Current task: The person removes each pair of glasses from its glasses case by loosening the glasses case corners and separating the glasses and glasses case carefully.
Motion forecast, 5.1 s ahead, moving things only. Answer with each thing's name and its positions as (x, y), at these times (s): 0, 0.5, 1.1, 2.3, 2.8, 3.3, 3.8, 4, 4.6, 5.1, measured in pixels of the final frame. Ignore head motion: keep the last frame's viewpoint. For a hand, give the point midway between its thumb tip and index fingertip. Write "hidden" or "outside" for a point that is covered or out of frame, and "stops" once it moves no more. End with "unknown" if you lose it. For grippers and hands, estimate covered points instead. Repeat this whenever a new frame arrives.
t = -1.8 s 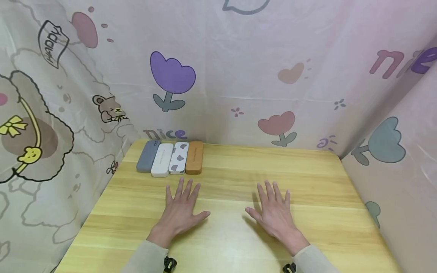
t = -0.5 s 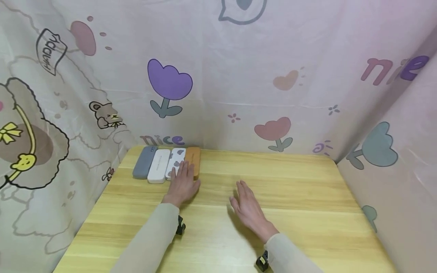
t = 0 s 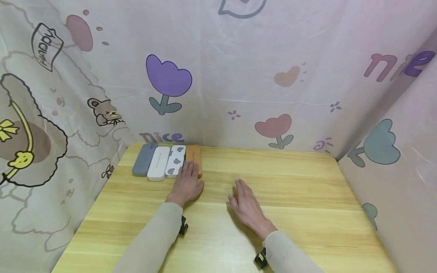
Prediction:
orange-brown glasses case: (193, 161) (210, 171) (225, 180) (237, 200) stops
left hand: (195, 173) (211, 185) (230, 199) (218, 200) (215, 206) stops

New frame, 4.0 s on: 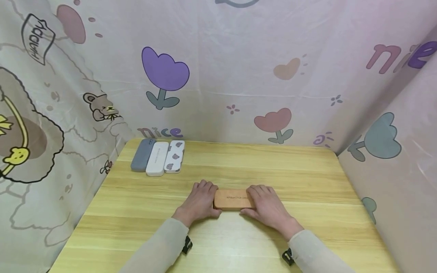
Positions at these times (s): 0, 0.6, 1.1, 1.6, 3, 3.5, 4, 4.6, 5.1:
right hand: (240, 204) (239, 204) (239, 203) (240, 200) (243, 187) (241, 184) (245, 183) (239, 201) (235, 199)

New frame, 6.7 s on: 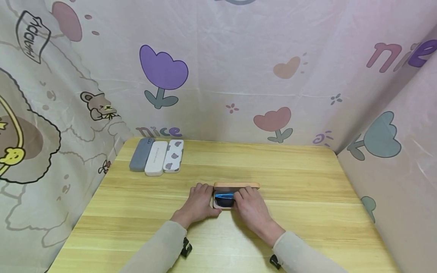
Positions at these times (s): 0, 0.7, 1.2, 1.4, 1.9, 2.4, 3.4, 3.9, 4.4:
blue-lensed sunglasses: (235, 199) (244, 200) (263, 198) (274, 196) (293, 183) (295, 173) (304, 163) stops
right hand: (233, 202) (242, 204) (263, 201) (274, 199) (293, 186) (296, 174) (307, 163) stops

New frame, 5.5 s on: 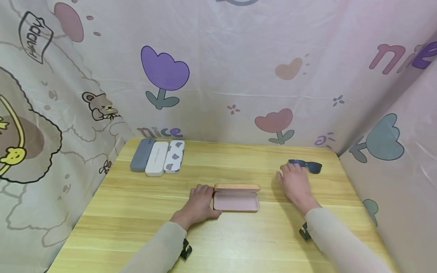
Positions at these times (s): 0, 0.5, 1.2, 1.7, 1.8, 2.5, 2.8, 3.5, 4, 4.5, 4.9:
right hand: (277, 171) (256, 180) (249, 189) (248, 190) (248, 190) (248, 193) (248, 193) (249, 195) (248, 198) stops

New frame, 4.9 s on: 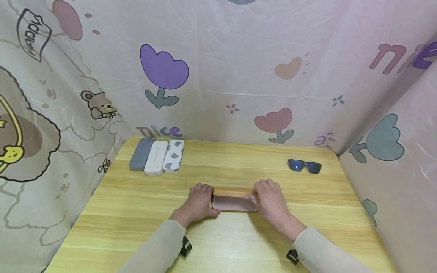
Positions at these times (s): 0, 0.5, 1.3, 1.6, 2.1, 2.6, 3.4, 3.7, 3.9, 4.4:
orange-brown glasses case: (235, 199) (235, 199) (235, 200) (235, 200) (235, 200) (232, 200) (218, 198) (218, 198) (218, 198) (214, 191)
left hand: (213, 203) (213, 203) (214, 203) (213, 202) (217, 203) (225, 210) (217, 209) (216, 209) (215, 209) (209, 199)
right hand: (247, 199) (247, 202) (246, 210) (244, 203) (242, 207) (239, 210) (230, 215) (229, 217) (227, 218) (221, 208)

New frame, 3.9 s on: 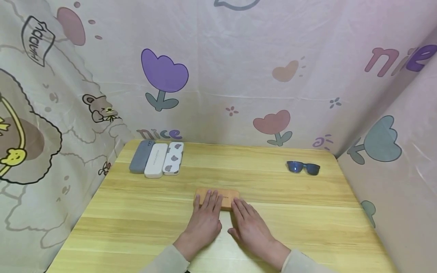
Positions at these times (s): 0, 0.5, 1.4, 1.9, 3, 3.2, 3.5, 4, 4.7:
orange-brown glasses case: (217, 199) (214, 192) (208, 171) (210, 167) (214, 155) stops
left hand: (215, 210) (209, 201) (199, 181) (199, 177) (203, 164) (201, 163) (187, 159) (178, 163) (181, 173)
right hand: (227, 219) (221, 209) (215, 183) unknown

